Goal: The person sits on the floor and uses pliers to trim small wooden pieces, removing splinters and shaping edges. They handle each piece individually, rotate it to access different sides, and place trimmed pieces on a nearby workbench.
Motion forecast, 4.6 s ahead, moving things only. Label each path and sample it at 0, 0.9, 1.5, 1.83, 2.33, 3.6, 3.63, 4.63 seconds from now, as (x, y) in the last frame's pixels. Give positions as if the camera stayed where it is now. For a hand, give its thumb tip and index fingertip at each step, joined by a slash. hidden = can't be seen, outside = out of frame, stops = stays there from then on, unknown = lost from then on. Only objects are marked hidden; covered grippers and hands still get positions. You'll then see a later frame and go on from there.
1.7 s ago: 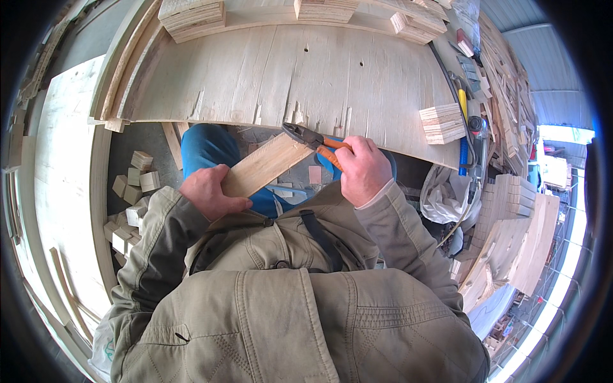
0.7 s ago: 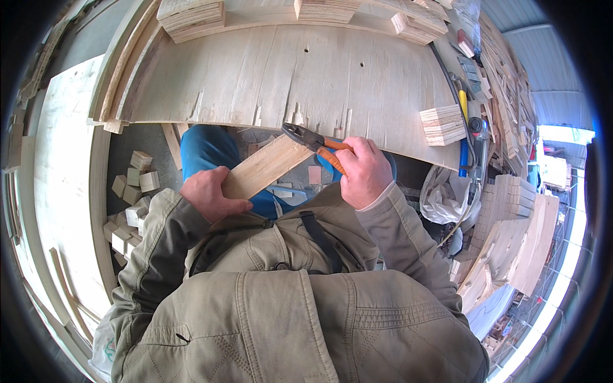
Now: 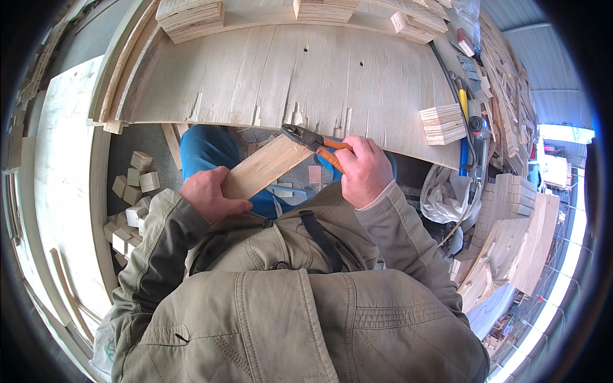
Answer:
right hand: (344, 164)/(341, 157) (342, 162)/(339, 153) (342, 163)/(338, 153) (342, 163)/(338, 156) (342, 165)/(338, 155) (343, 166)/(348, 150) (343, 166)/(349, 150) (346, 153)/(349, 135)

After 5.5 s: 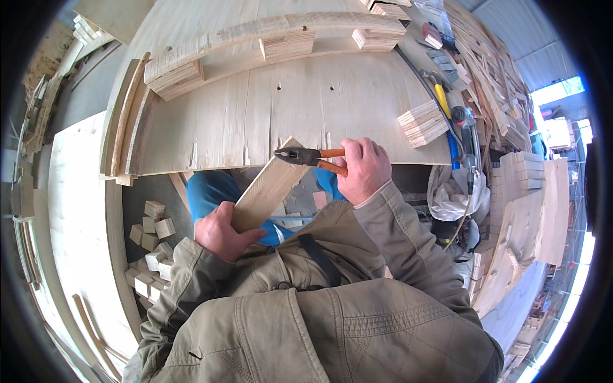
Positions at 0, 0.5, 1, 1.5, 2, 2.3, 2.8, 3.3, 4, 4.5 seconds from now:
orange-handled pliers: (318, 158) (321, 160) (320, 156) (320, 155) (318, 148) (318, 140) (325, 126) (320, 134) (318, 133) (333, 130)
flat wooden slat: (262, 196) (264, 196) (265, 191) (264, 190) (264, 178) (265, 168) (289, 149) (293, 149) (294, 148) (294, 157)
left hand: (259, 235)/(233, 219) (265, 237)/(233, 222) (268, 232)/(235, 216) (267, 231)/(235, 215) (268, 223)/(235, 205) (259, 207)/(241, 196) (273, 191)/(265, 179) (279, 186)/(274, 172) (280, 189)/(274, 174) (278, 197)/(272, 184)
right hand: (340, 158)/(345, 149) (343, 163)/(350, 159) (342, 168)/(347, 154) (345, 161)/(347, 144) (331, 159)/(342, 142) (322, 157)/(335, 142) (306, 155)/(316, 142) (293, 159)/(295, 151) (295, 161)/(295, 159) (325, 150)/(333, 141)

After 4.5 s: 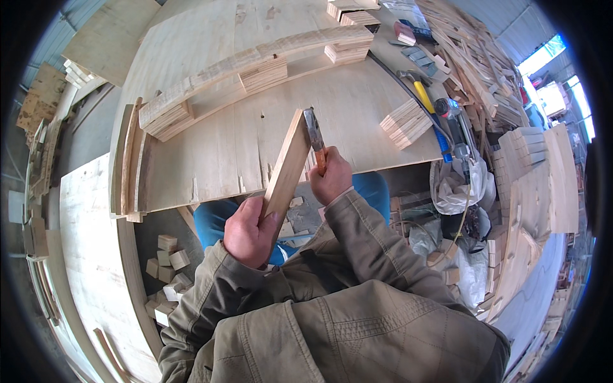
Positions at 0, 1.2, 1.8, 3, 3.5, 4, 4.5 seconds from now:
orange-handled pliers: (319, 147) (336, 179) (328, 198) (279, 177) (255, 201) (244, 195) (261, 199)
flat wooden slat: (284, 179) (259, 204) (235, 188) (234, 234) stops
left hand: (273, 218)/(267, 207) (249, 217)/(255, 209) (219, 210)/(227, 197) (243, 258)/(219, 255) (245, 258)/(220, 257) stops
right hand: (315, 167)/(321, 157) (340, 213)/(316, 198) (335, 229)/(309, 215) (300, 216)/(286, 168) (281, 217)/(254, 192) (271, 213)/(243, 188) (290, 217)/(263, 190)

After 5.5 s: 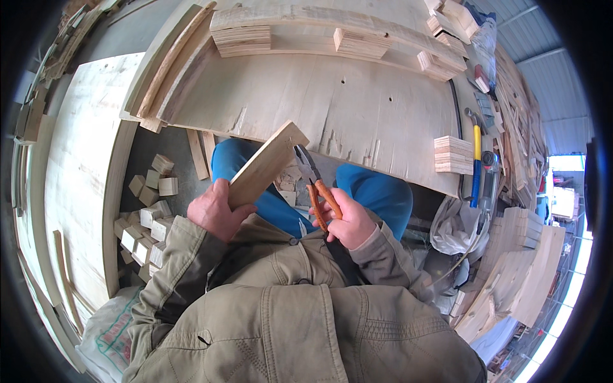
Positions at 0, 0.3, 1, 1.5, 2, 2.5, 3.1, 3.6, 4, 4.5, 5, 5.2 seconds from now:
orange-handled pliers: (315, 183) (315, 182) (318, 181) (319, 188) (325, 184) (334, 163) (331, 164) (319, 159) (321, 153) (320, 158) (324, 166) (335, 172)
flat wooden slat: (256, 175) (258, 176) (255, 172) (254, 173) (264, 178) (273, 190) (278, 192) (281, 185) (285, 179) (289, 181) stops
left hand: (252, 210)/(226, 192) (251, 210)/(227, 194) (243, 204)/(224, 189) (237, 201)/(220, 190) (253, 214)/(231, 197) (271, 227)/(250, 203) (275, 229)/(251, 209) (275, 220)/(255, 201) (279, 218)/(258, 200) (283, 222)/(262, 202) (286, 229)/(264, 210) (280, 225)/(261, 208)
right hand: (329, 221)/(315, 192) (330, 219)/(315, 192) (334, 218)/(320, 192) (335, 225)/(321, 198) (342, 221)/(329, 188) (362, 188)/(360, 153) (348, 183)/(353, 156) (327, 191)/(342, 157) (324, 184)/(342, 151) (317, 192)/(329, 168) (320, 199)/(331, 176) (326, 218)/(332, 193)

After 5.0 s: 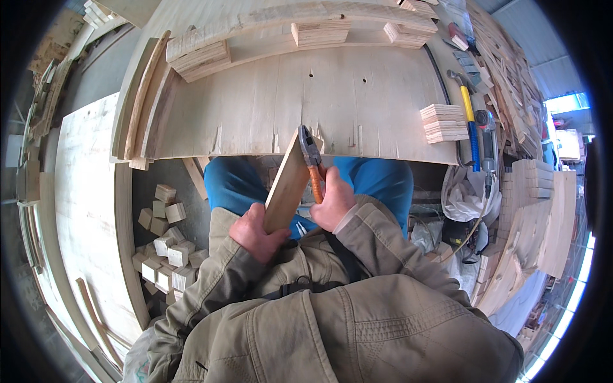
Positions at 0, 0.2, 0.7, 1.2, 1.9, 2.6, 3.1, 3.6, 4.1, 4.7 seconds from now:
orange-handled pliers: (312, 164) (325, 167) (337, 172) (338, 173) (342, 159) (330, 153) (337, 144) (345, 118) (336, 128) (324, 162)
left hand: (287, 233)/(263, 220) (282, 230)/(260, 218) (278, 229)/(260, 211) (280, 219)/(270, 208) (267, 213)/(256, 215) (277, 225)/(253, 214) stops
right hand: (316, 197)/(321, 172) (325, 215)/(327, 188) (341, 216)/(328, 186) (346, 212)/(336, 183) (354, 191)/(350, 163) (358, 185)/(350, 169) (352, 174)/(349, 156) (359, 160)/(356, 126) (349, 169)/(347, 139) (339, 180)/(336, 155)

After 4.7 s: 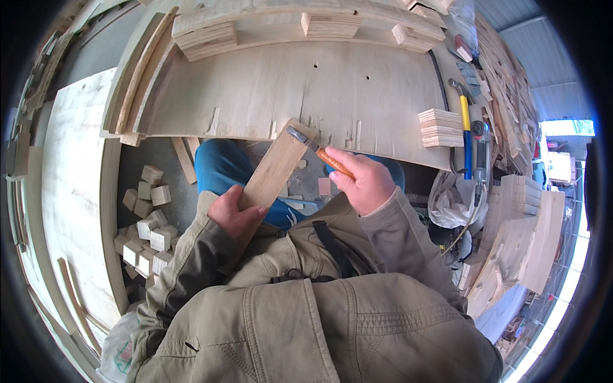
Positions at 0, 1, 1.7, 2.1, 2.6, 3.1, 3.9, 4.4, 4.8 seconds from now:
orange-handled pliers: (321, 153) (362, 149) (359, 148) (345, 138) (351, 133) (354, 131) (375, 128) (308, 179) (298, 177)
flat wooden slat: (269, 177) (195, 139) (217, 135) (246, 139) (260, 145) (264, 144) (238, 174) (224, 167) (224, 169)
left hand: (262, 211)/(246, 200) (192, 144)/(196, 132) (217, 149)/(213, 135) (243, 149)/(240, 141) (260, 175)/(244, 159) (248, 155)/(265, 120) (242, 198)/(218, 172) (234, 188)/(208, 167) (234, 189)/(209, 168)
right hand: (334, 173)/(333, 147) (370, 167)/(368, 158) (360, 174)/(363, 169) (340, 175)/(345, 168) (337, 168)/(347, 161) (343, 167)/(351, 161) (363, 172)/(368, 163) (338, 221)/(323, 205) (329, 219)/(314, 201)

